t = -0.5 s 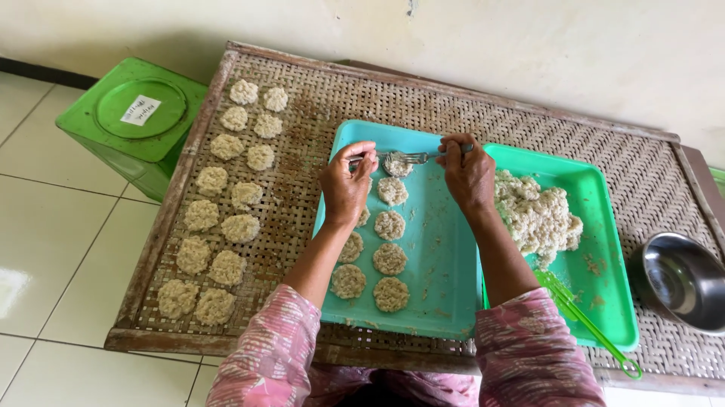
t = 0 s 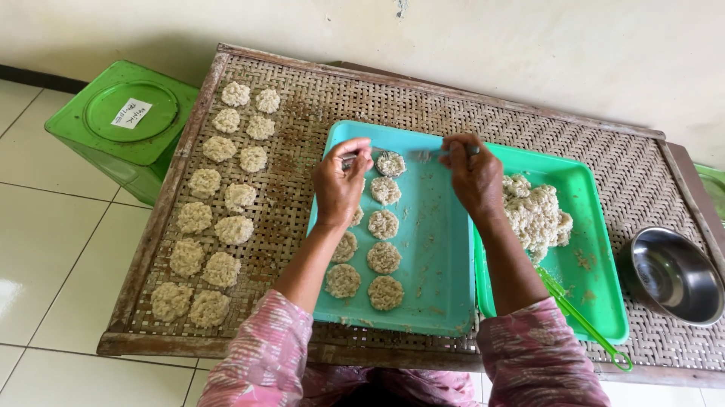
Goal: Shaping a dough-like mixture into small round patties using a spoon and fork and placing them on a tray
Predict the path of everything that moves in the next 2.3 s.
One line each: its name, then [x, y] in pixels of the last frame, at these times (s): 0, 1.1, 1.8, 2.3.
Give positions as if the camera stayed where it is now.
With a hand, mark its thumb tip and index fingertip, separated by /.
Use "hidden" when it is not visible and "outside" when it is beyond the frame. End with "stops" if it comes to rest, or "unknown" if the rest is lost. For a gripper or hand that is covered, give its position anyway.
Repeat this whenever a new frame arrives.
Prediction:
metal fork: [356, 156] [270, 254] [286, 269] [287, 268]
metal fork: [439, 153] [296, 263] [294, 289] [296, 285]
left hand: [366, 152]/[366, 139] [288, 245]/[300, 235] [295, 275]/[297, 265] [298, 276]/[298, 264]
right hand: [457, 146]/[445, 145] [384, 146]/[358, 138] [377, 141]/[356, 143] [375, 140]/[347, 140]

